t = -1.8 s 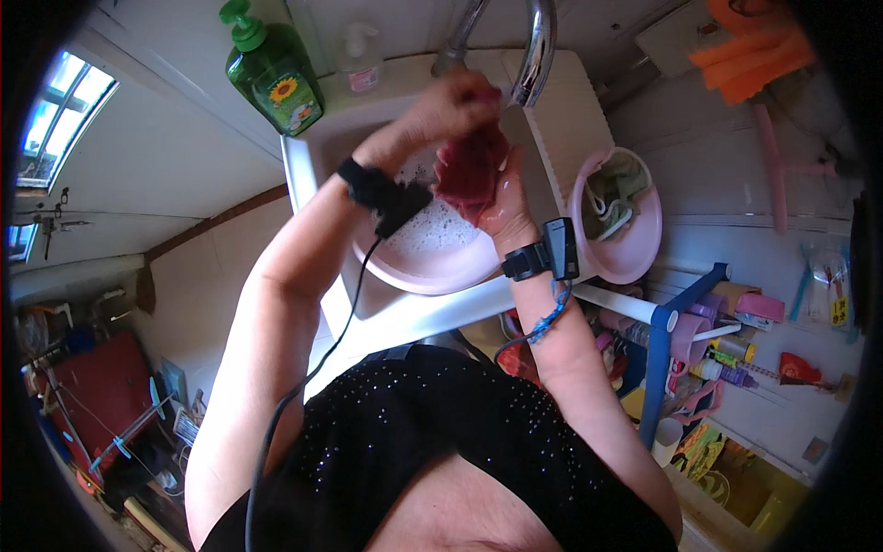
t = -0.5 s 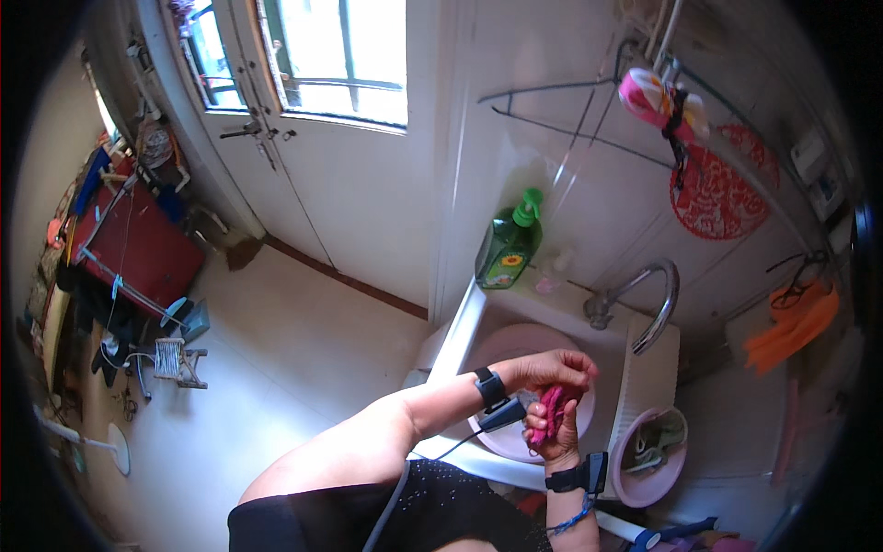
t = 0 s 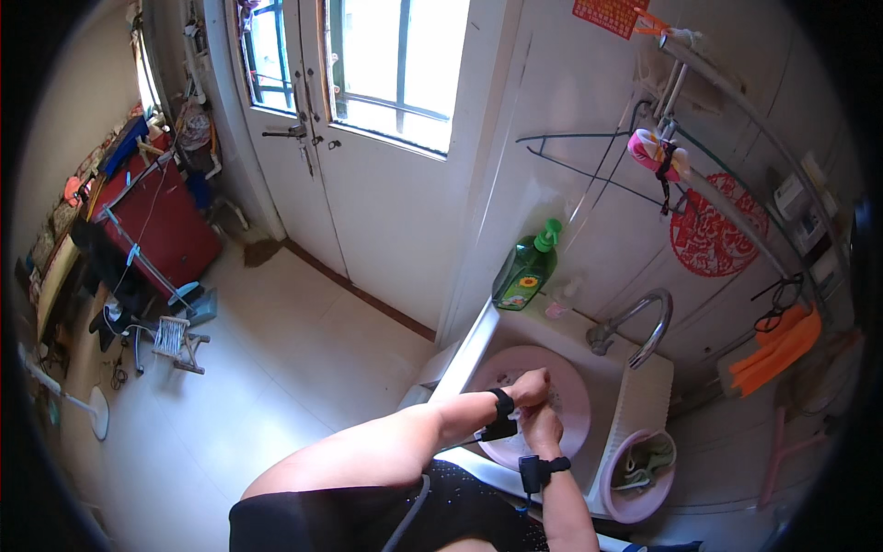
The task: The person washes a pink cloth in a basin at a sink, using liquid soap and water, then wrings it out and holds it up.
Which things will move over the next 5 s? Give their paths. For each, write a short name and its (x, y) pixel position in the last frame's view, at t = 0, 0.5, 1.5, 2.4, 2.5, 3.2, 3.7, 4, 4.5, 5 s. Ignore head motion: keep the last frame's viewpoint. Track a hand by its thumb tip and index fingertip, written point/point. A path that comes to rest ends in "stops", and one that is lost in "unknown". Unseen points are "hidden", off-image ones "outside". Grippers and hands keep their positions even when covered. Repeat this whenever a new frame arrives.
pink cloth: (526, 408) (574, 427) (534, 411) (575, 400) (572, 401) (541, 415) hidden hidden hidden hidden
left hand: (550, 385)/(549, 382) (556, 407)/(583, 395) (524, 411)/(528, 409) (559, 391)/(581, 383) (564, 391)/(584, 386) (551, 411)/(548, 403) (535, 397)/(533, 397) (527, 399)/(527, 399) (520, 407)/(523, 404) (521, 415)/(527, 411)
right hand: (523, 409)/(539, 402) (585, 401)/(572, 410) (524, 413)/(531, 409) (584, 389)/(565, 410) (586, 388)/(565, 412) (520, 422)/(530, 429) (526, 405)/(529, 403) (523, 403)/(531, 400) (526, 404)/(542, 396) (533, 410)/(547, 404)

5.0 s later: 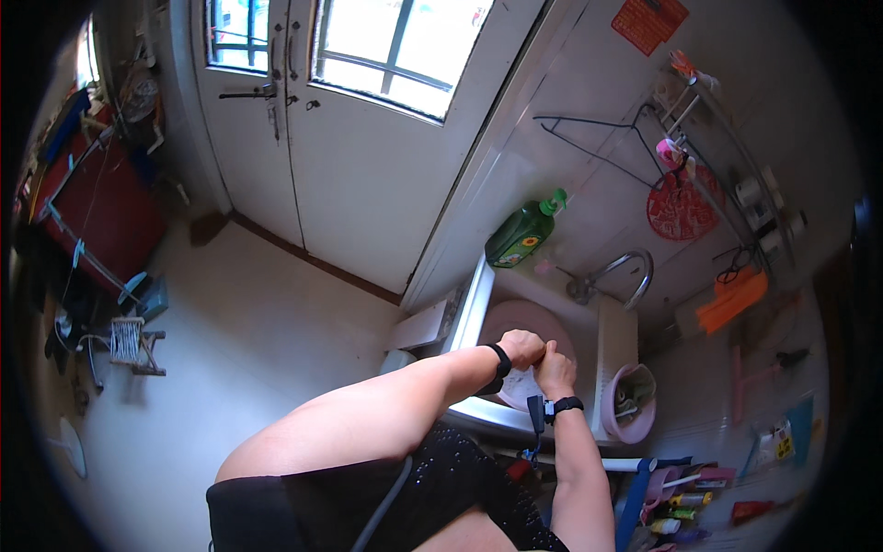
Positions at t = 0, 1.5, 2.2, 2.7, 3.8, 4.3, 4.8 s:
pink cloth: hidden hidden (540, 359) (506, 375) (380, 526) (345, 507) (328, 463)
left hand: (531, 362)/(534, 358) (525, 358)/(529, 354) (527, 325)/(528, 320) (529, 354)/(524, 347) (401, 533)/(431, 508) (357, 517)/(370, 510) (332, 477)/(336, 459)
right hand: (539, 357)/(550, 350) (533, 355)/(545, 349) (528, 363)/(543, 362) (527, 363)/(518, 370) (430, 534)/(427, 520) (388, 537)/(396, 530) (392, 512)/(406, 501)

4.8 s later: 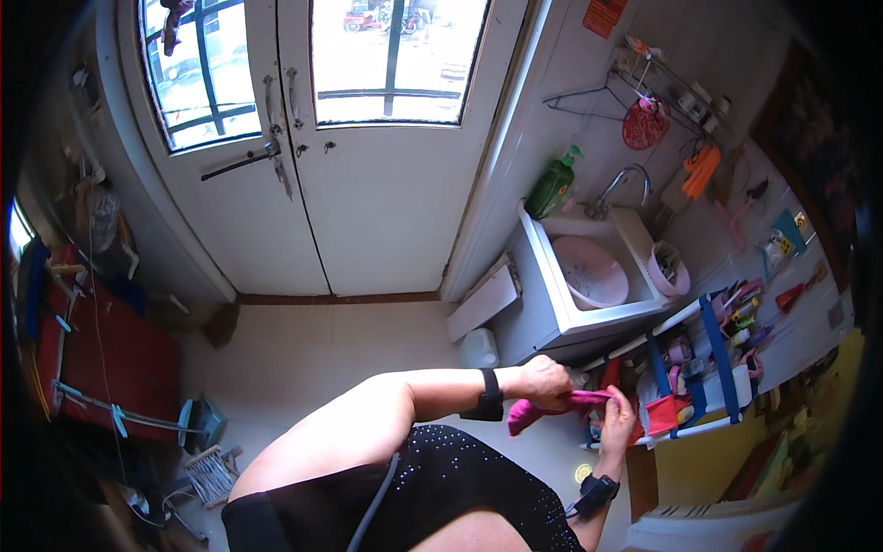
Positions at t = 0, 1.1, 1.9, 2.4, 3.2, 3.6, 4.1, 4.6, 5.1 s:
pink cloth: (552, 406) (597, 376) (522, 377) (542, 407) (543, 396) (511, 396) (542, 381) (514, 392) (538, 376)
left hand: (570, 406)/(559, 395) (570, 334)/(577, 358) (566, 383)/(570, 378) (570, 383)/(563, 387) (549, 398)/(564, 371) (533, 404)/(538, 370) (520, 372)/(520, 361) (538, 368)/(536, 362) (555, 376)/(560, 353)
right hand: (615, 397)/(615, 385) (625, 371)/(610, 352) (574, 370)/(541, 336) (537, 408)/(540, 392) (563, 377)/(557, 372) (548, 381)/(543, 375) (554, 380)/(556, 374) (538, 379)/(542, 377) (545, 393)/(543, 369)

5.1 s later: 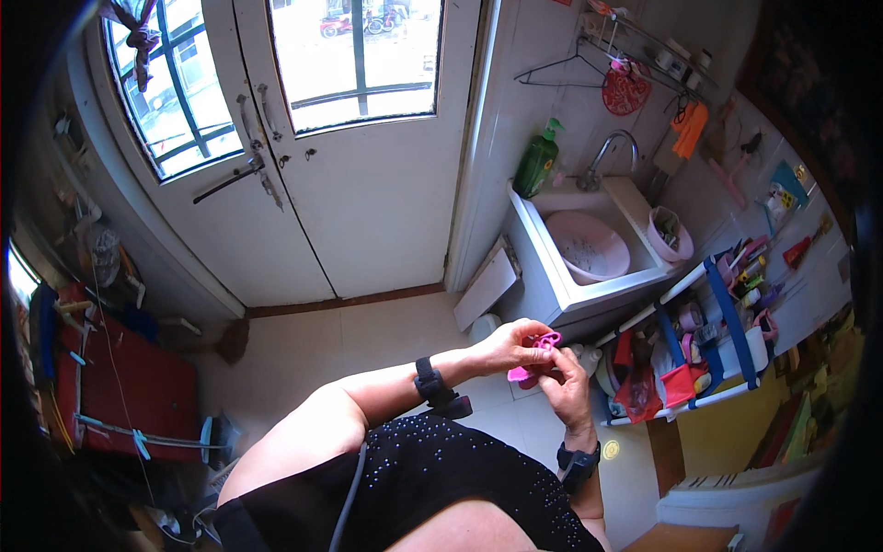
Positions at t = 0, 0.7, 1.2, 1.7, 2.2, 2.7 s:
pink cloth: (534, 359) (551, 364) (552, 366) (580, 373) (599, 405) (601, 379)
left hand: (550, 358)/(555, 333) (574, 322)/(573, 313) (572, 316)/(571, 301) (562, 409)/(568, 407) (594, 402)/(611, 412) (596, 368)/(616, 362)
right hand: (543, 376)/(538, 350) (526, 392)/(534, 374) (562, 387)/(527, 378) (612, 375)/(568, 360) (594, 430)/(577, 433) (589, 388)/(596, 378)

